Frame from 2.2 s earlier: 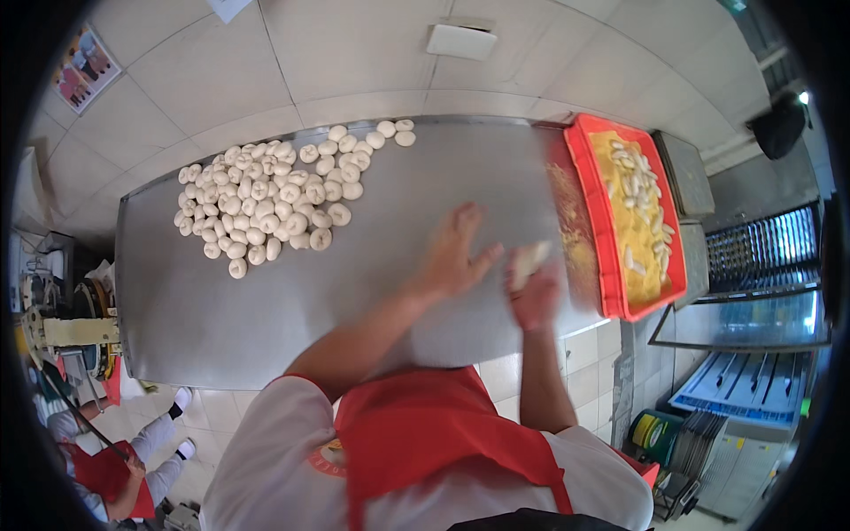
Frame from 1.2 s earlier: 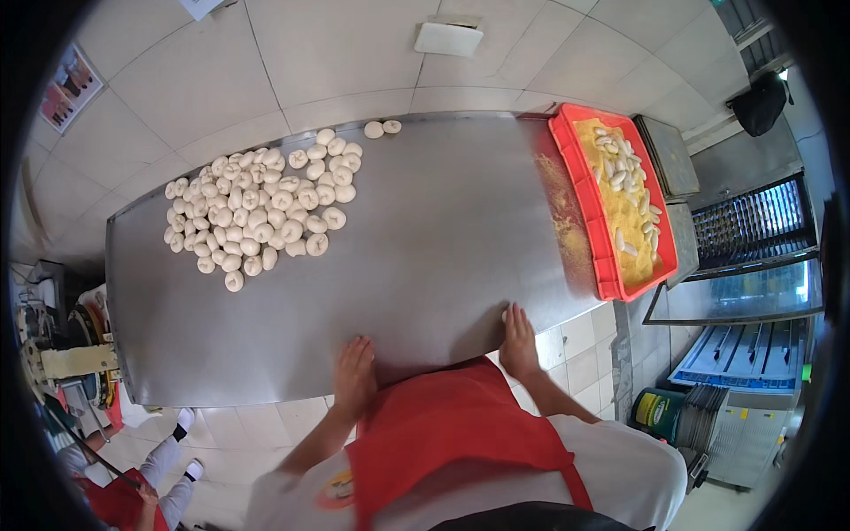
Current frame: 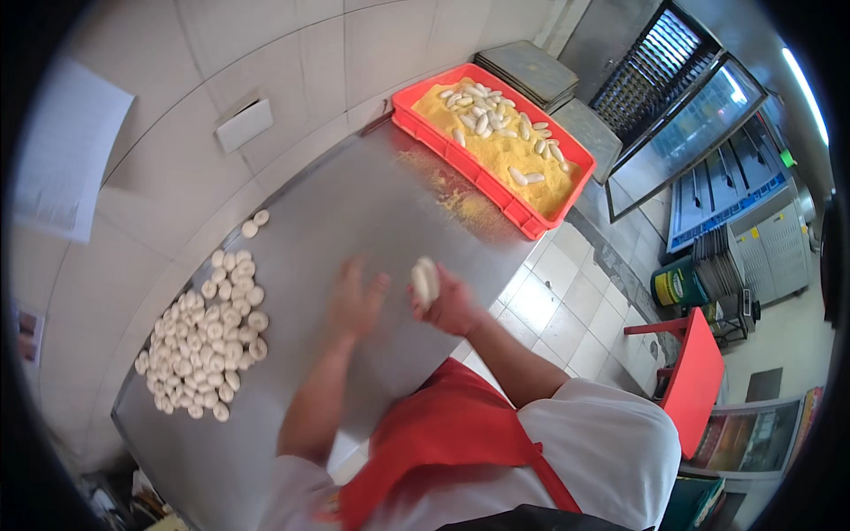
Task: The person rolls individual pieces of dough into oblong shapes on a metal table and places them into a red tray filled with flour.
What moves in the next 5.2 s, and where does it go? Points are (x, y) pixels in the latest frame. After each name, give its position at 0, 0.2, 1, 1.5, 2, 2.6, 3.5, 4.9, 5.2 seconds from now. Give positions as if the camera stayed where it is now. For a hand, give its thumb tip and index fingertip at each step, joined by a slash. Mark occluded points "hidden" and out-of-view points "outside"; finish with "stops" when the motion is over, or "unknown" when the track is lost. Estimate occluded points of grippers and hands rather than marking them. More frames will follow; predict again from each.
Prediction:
white dough piece: (420, 287) (508, 169) hidden hidden hidden hidden hidden hidden hidden
white dough piece: (429, 277) (515, 167) hidden hidden hidden hidden hidden hidden hidden
white dough piece: (250, 228) (250, 228) (313, 381) (330, 380) (344, 379) (492, 176) hidden hidden hidden
white dough piece: (262, 216) (262, 216) (402, 281) (402, 298) (403, 313) (501, 179) hidden hidden hidden
white dough piece: hidden hidden hidden hidden hidden hidden (343, 398) (427, 220) (347, 285)
white dough piece: hidden hidden hidden hidden hidden hidden hidden (368, 287) (353, 275)
left hand: (381, 279)/(362, 257) (276, 244)/(266, 235) (322, 386)/(312, 380) (353, 332)/(319, 307) (381, 397)/(358, 375) (260, 279)/(244, 260) (349, 405)/(339, 387) (266, 332)/(257, 329) (263, 358)/(246, 352)
right hand: (440, 267)/(415, 270) (508, 185)/(488, 180) (405, 275)/(401, 269) (371, 286)/(374, 245) (406, 328)/(398, 297) (504, 194)/(480, 186) (432, 348)/(423, 317) (433, 214)/(421, 210) (352, 289)/(355, 261)

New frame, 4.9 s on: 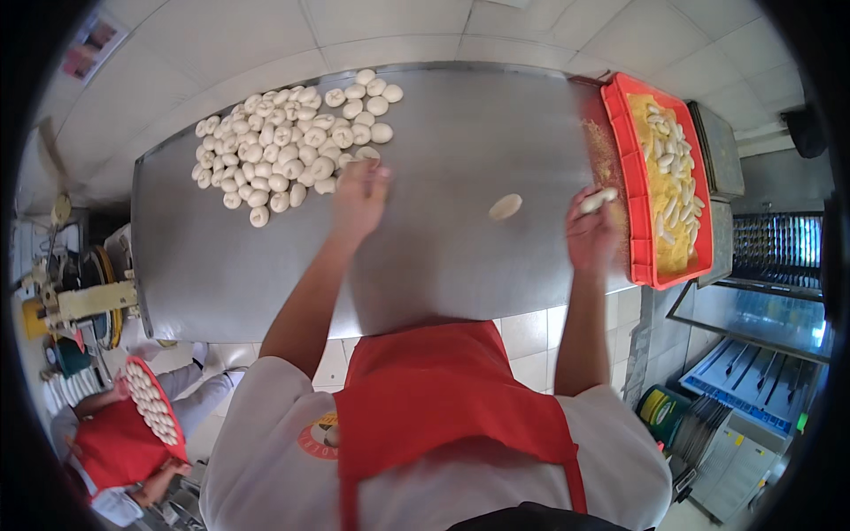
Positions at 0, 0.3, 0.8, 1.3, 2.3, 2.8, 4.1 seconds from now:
white dough piece: (598, 200) (482, 189) hidden hidden hidden hidden hidden
white dough piece: (505, 207) (498, 186) hidden hidden hidden hidden hidden
white dough piece: hidden hidden hidden (365, 242) (437, 255) (505, 275) hidden
white dough piece: hidden hidden hidden (472, 222) (488, 231) (525, 258) hidden
white dough piece: hidden hidden hidden hidden (544, 148) (544, 148) (520, 257)
left hand: (384, 172)/(375, 162) (352, 191)/(340, 175) (374, 170)/(377, 153) (379, 225)/(374, 223) (447, 258)/(435, 217) (504, 263)/(501, 233) (409, 267)/(400, 227)
right hand: (606, 200)/(599, 188) (484, 196)/(504, 176) (559, 160)/(552, 155) (456, 232)/(459, 213) (481, 231)/(500, 202) (540, 255)/(514, 242) (498, 260)/(532, 230)

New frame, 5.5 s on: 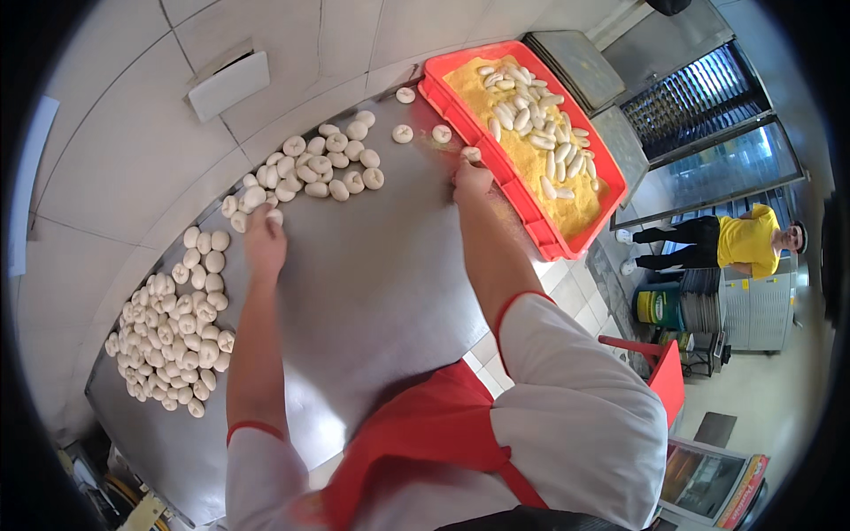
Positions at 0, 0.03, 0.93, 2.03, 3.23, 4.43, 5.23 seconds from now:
white dough piece: (274, 218) (276, 217) hidden (348, 373) hidden hidden hidden
white dough piece: (470, 155) (474, 152) (415, 338) (385, 332) hidden hidden hidden
white dough piece: hidden hidden hidden hidden (290, 337) (392, 330) hidden
left hand: (280, 224)/(272, 208) (282, 219)/(274, 205) (329, 425)/(321, 411) (359, 365)/(344, 347) (278, 346)/(277, 335) (343, 394)/(319, 371) (230, 367)/(215, 365)
right hand: (465, 157)/(463, 163) (472, 156)/(471, 162) (423, 337)/(411, 314) (384, 328)/(380, 322) (381, 323)/(371, 286) (395, 347)/(388, 315) (360, 177)/(371, 175)

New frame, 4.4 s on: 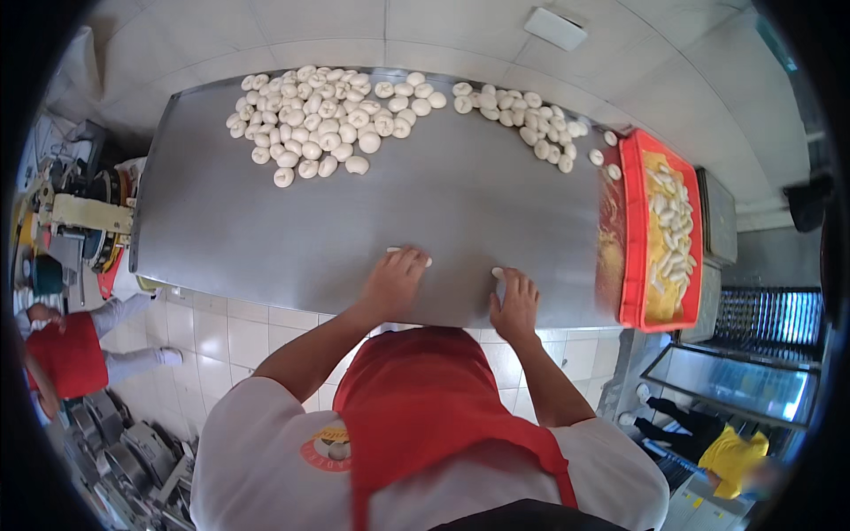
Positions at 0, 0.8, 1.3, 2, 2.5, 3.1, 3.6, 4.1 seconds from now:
white dough piece: hidden (351, 181) hidden hidden (461, 271) hidden hidden hidden
white dough piece: (566, 165) (558, 163) hidden hidden (495, 276) hidden hidden hidden
white dough piece: hidden hidden hidden hidden hidden (358, 161) (378, 209) (399, 259)
white dough piece: hidden hidden hidden hidden (563, 159) (545, 158) (532, 206) (513, 266)
left hand: (419, 284)/(424, 249) (351, 183)/(342, 170) (395, 262)/(396, 247) (422, 212)/(420, 171) (453, 279)/(451, 247) (361, 167)/(357, 149) (377, 294)/(377, 254) (400, 278)/(397, 235)
right hand: (489, 288)/(507, 261) (557, 164)/(563, 170) (478, 288)/(484, 277) (487, 208)/(506, 194) (483, 277)/(483, 270) (547, 161)/(559, 163) (497, 300)/(523, 273) (500, 275)/(526, 252)

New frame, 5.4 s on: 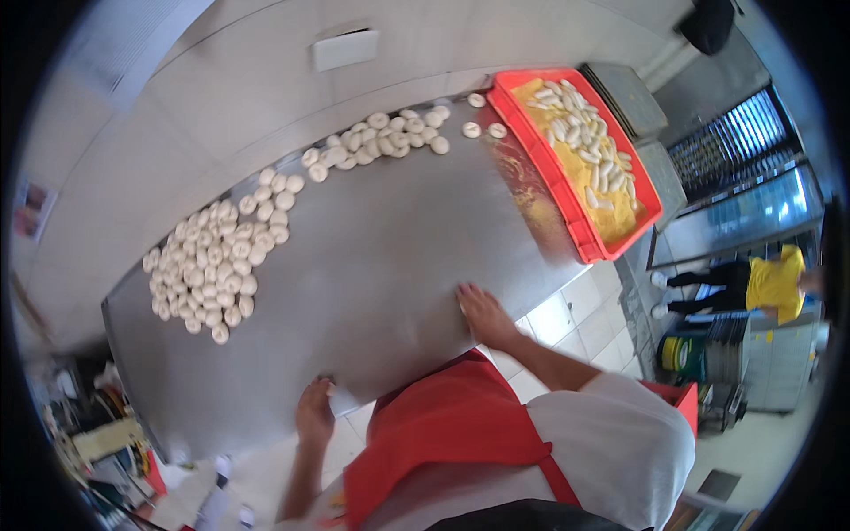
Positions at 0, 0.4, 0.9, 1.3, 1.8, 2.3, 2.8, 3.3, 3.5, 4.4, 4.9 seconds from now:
white dough piece: (329, 388) (339, 370) (352, 346) (492, 202) hidden hidden hidden hidden hidden hidden hidden
white dough piece: (462, 305) (458, 314) (452, 325) (502, 210) hidden hidden hidden hidden hidden hidden hidden
white dough piece: hidden hidden hidden hidden (243, 268) (296, 302) (345, 329) (433, 306) (545, 178) hidden hidden
white dough piece: (440, 145) (440, 145) (440, 145) (440, 145) (433, 157) (437, 211) (441, 266) (442, 292) (551, 173) hidden hidden
left hand: (327, 394)/(323, 376) (357, 286)/(328, 254) (363, 360)/(346, 332) (325, 229)/(299, 218) (244, 267)/(241, 258) (356, 375)/(339, 346) (372, 332)/(353, 298) (415, 287)/(403, 265) (293, 226)/(286, 210) (356, 386)/(342, 363) (369, 289)/(346, 256)
right hand: (465, 316)/(458, 292) (409, 245)/(428, 205) (451, 332)/(456, 303) (526, 203)/(500, 195) (429, 163)/(439, 162) (449, 331)/(461, 295) (431, 270)/(447, 235) (452, 278)/(425, 286) (568, 181)/(545, 165) (461, 342)/(475, 305) (419, 246)/(444, 211)

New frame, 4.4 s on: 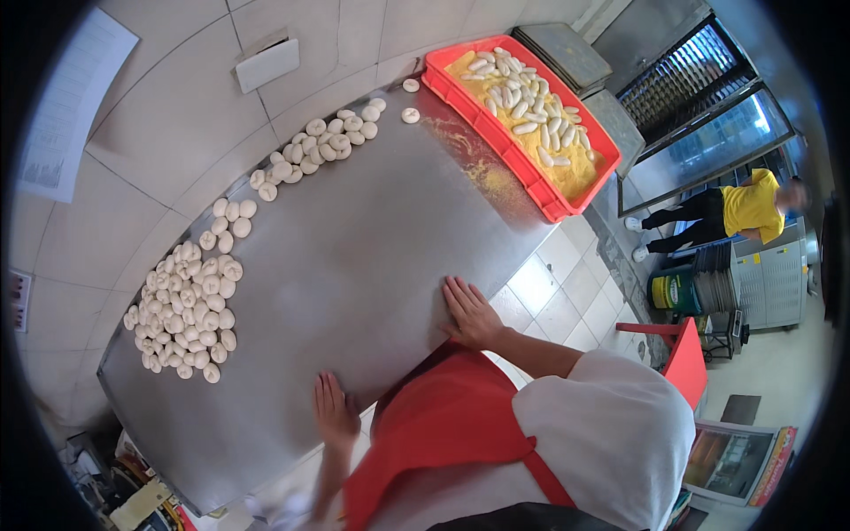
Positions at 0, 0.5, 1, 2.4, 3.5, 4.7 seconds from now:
white dough piece: (410, 115) (410, 115) (410, 115) hidden (447, 234) hidden
left hand: (351, 395)/(331, 376) (338, 296)/(307, 269) (408, 321)/(391, 303) (348, 373)/(325, 348) (402, 237)/(382, 211) (298, 307)/(302, 296)
right hand: (443, 326)/(447, 287) (376, 241)/(393, 200) (420, 294)/(410, 293) (435, 315)/(444, 275) (463, 227)/(434, 230) (358, 312)/(345, 288)

